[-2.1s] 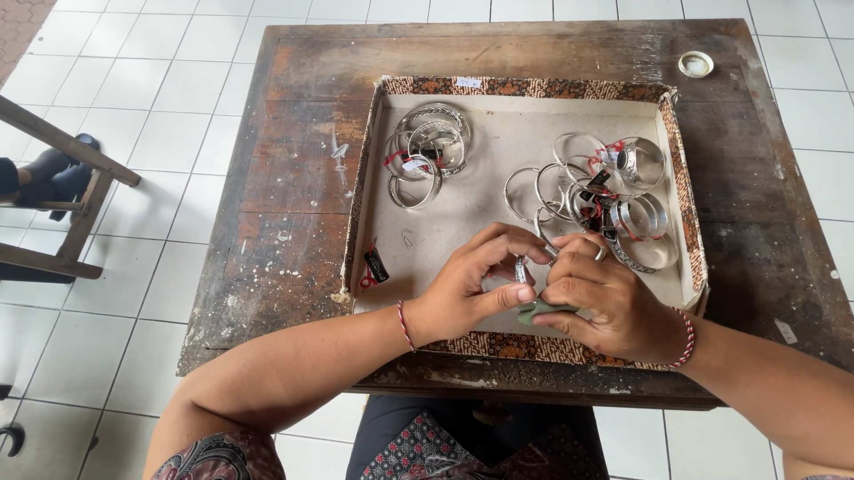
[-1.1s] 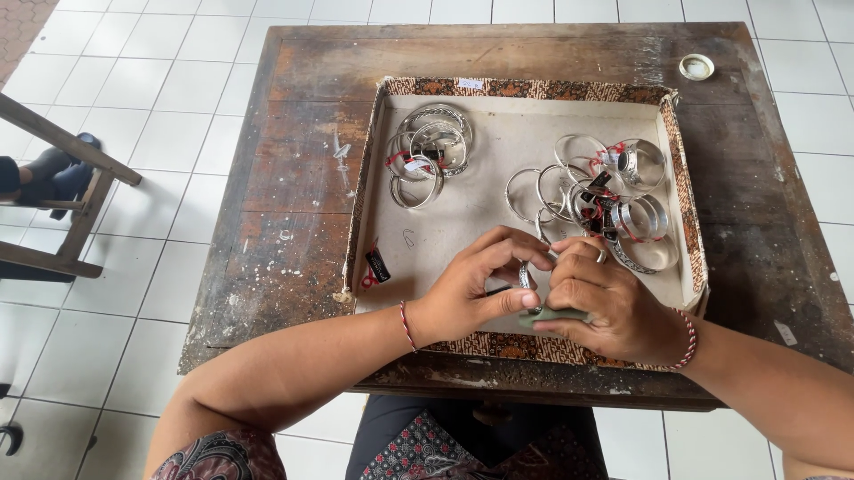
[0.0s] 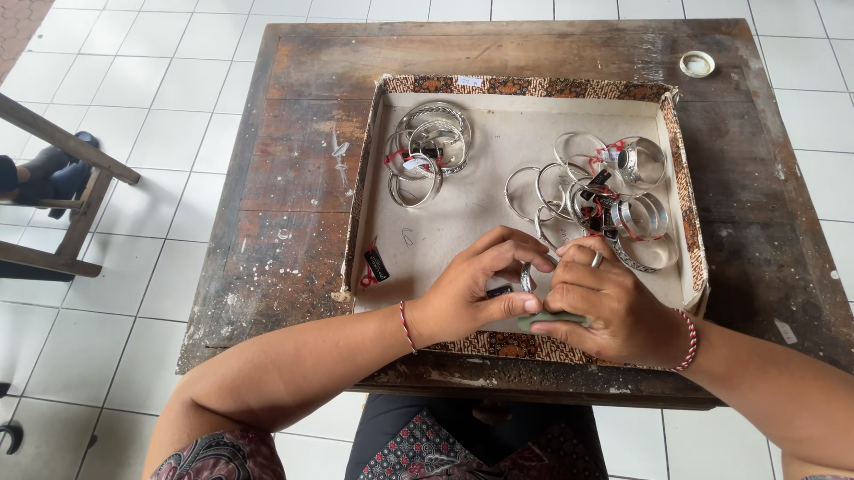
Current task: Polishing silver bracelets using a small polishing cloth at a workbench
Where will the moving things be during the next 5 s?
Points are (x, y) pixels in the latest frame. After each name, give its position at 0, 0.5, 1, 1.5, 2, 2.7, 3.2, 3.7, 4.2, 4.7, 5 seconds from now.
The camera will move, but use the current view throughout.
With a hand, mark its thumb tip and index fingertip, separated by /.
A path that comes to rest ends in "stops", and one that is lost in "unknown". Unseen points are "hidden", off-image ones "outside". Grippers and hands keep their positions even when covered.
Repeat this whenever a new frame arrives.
patterned silver bracelet: (530, 277) (527, 287) (523, 287) (509, 282) (515, 277) (531, 265) (524, 273) (526, 269) (523, 249) (554, 224) (553, 222)
small green polishing cloth: (547, 320) (541, 319) (547, 322) (547, 315) (556, 320) (542, 291) (535, 298) (542, 295) (548, 277) (564, 253) (557, 259)
left hand: (542, 302)/(544, 265) (522, 270)/(550, 252) (532, 296)/(546, 253) (536, 306)/(538, 258) (543, 315)/(542, 253) (519, 269)/(542, 231) (502, 262)/(536, 249) (524, 278)/(531, 249) (524, 276)/(517, 229) (558, 238)/(556, 195) (542, 233)/(541, 198)
right hand: (529, 328)/(553, 316) (540, 329)/(548, 321) (533, 337)/(549, 322) (531, 330)/(552, 312) (534, 326)/(553, 319) (543, 292)/(552, 292) (537, 302)/(548, 296) (537, 310)/(549, 292) (526, 287)/(547, 277) (558, 253)/(574, 250) (550, 262)/(566, 256)

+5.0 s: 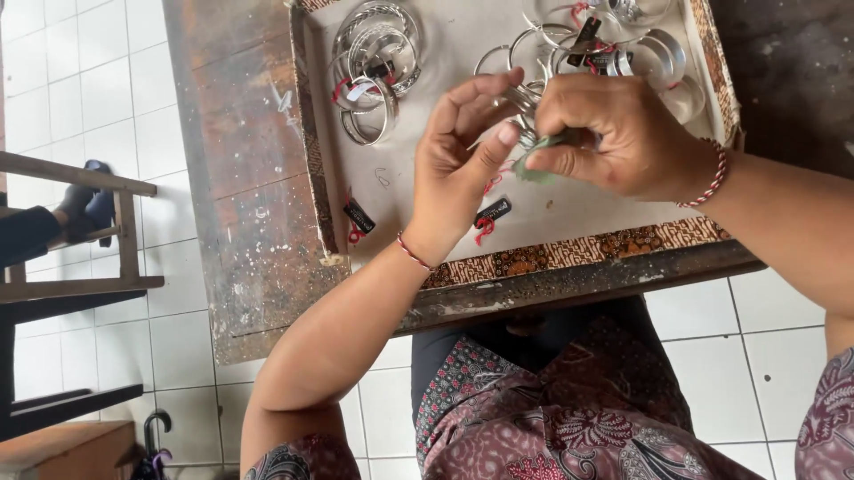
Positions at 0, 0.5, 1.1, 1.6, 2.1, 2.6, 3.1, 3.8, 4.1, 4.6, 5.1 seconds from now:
patterned silver bracelet: (523, 113) (512, 110) (510, 115) (508, 112) (503, 109) (510, 113) (512, 110) (501, 107) stops
small green polishing cloth: (539, 157) (547, 143) (541, 146) (539, 143) (537, 141) (539, 150) (541, 143) (531, 139) (534, 143) (530, 131) (538, 122)
left hand: (512, 132)/(501, 88) (516, 134)/(507, 94) (491, 119)/(516, 92) (483, 112)/(506, 78) (489, 110)/(503, 73) (498, 116)/(509, 80) (504, 118)/(516, 83) (485, 103)/(506, 76) (485, 105)/(509, 77) (468, 97)/(503, 77) (516, 115)/(517, 86)
right hand: (530, 163)/(550, 149) (533, 136)/(550, 136) (534, 145)/(547, 143) (527, 140)/(537, 134) (529, 138)/(535, 132) (525, 141)/(547, 143) (527, 136)/(551, 143) (526, 133)/(531, 129) (525, 137)/(536, 137) (535, 112)/(529, 126) (539, 103)/(529, 134)

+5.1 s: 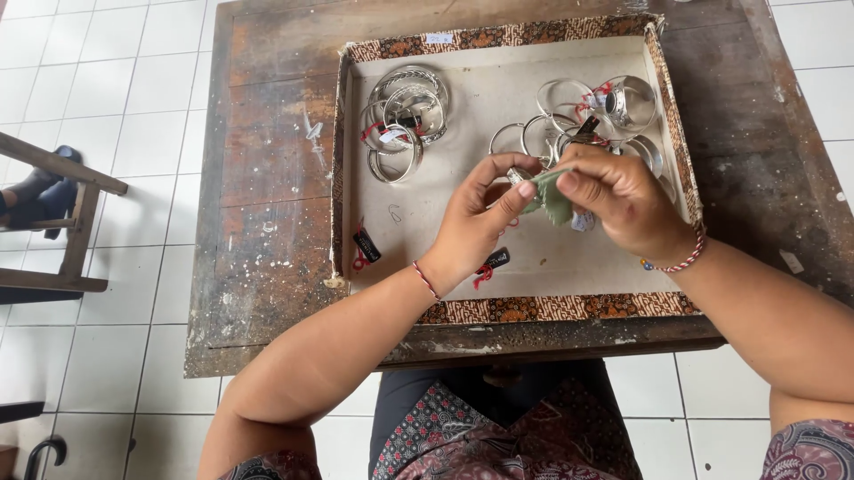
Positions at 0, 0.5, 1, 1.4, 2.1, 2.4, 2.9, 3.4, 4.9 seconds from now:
patterned silver bracelet: (522, 179) (528, 192) (526, 195) (528, 200) (534, 204) (533, 206) (532, 205) (529, 200) (528, 199)
small green polishing cloth: (550, 195) (547, 221) (537, 223) stops
left hand: (531, 185)/(532, 162) (522, 181)/(547, 165) (523, 178)/(540, 155) (522, 180)/(545, 161) (523, 179)/(546, 165) (528, 182)/(550, 164) (533, 188)/(548, 158) (529, 188)/(540, 156) (526, 181)/(537, 159)
right hand: (554, 179)/(540, 203) (541, 205)/(547, 216) (532, 218)/(543, 214) (530, 226)/(546, 221) (536, 226)/(559, 221) (530, 230)/(557, 221) (530, 231)/(552, 220) stops

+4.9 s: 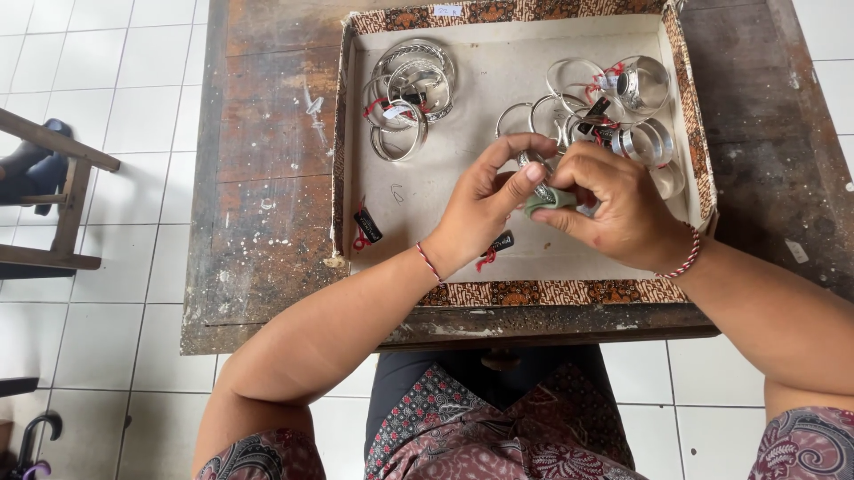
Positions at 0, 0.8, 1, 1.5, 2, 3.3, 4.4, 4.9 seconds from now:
left hand: (537, 159)/(548, 136) (541, 162)/(553, 144) (537, 160)/(546, 131) (537, 157)/(543, 130) (536, 162)/(531, 136) (527, 153)/(535, 132) (530, 153)/(526, 128) (528, 152)/(537, 134)
right hand: (538, 210)/(560, 197) (537, 204)/(562, 207) (534, 207)/(558, 207) (536, 206)/(558, 196) (541, 194)/(564, 180) (538, 200)/(561, 193) (539, 195)/(562, 193) (541, 203)/(567, 200)

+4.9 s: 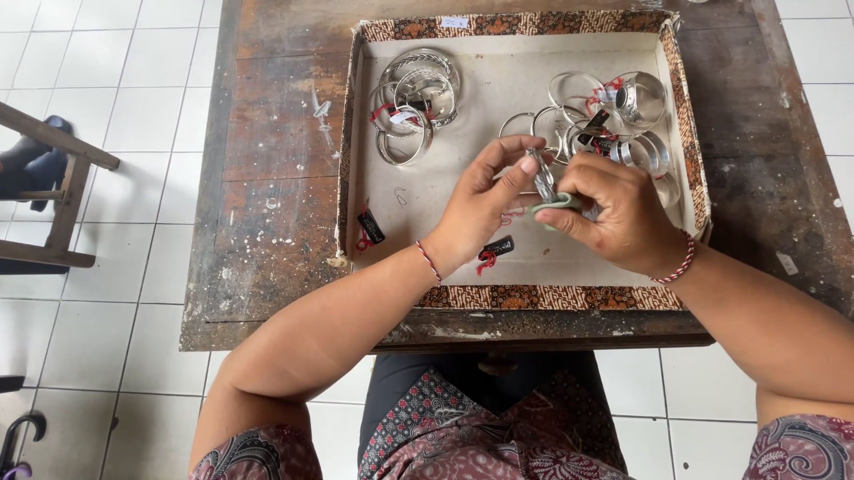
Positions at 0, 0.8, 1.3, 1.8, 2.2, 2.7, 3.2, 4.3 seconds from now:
left hand: (531, 160)/(540, 143) (525, 161)/(537, 144) (527, 165)/(541, 143) (530, 163)/(540, 141) (534, 169)/(539, 145) (544, 176)/(547, 153) (541, 174)/(530, 141) (536, 165)/(526, 145)
right hand: (543, 209)/(568, 207) (538, 221)/(550, 214) (539, 219)/(549, 211) (542, 213)/(552, 209) (536, 215)/(551, 213) (542, 213)/(555, 212) (541, 209)/(560, 202) (545, 198)/(560, 190)

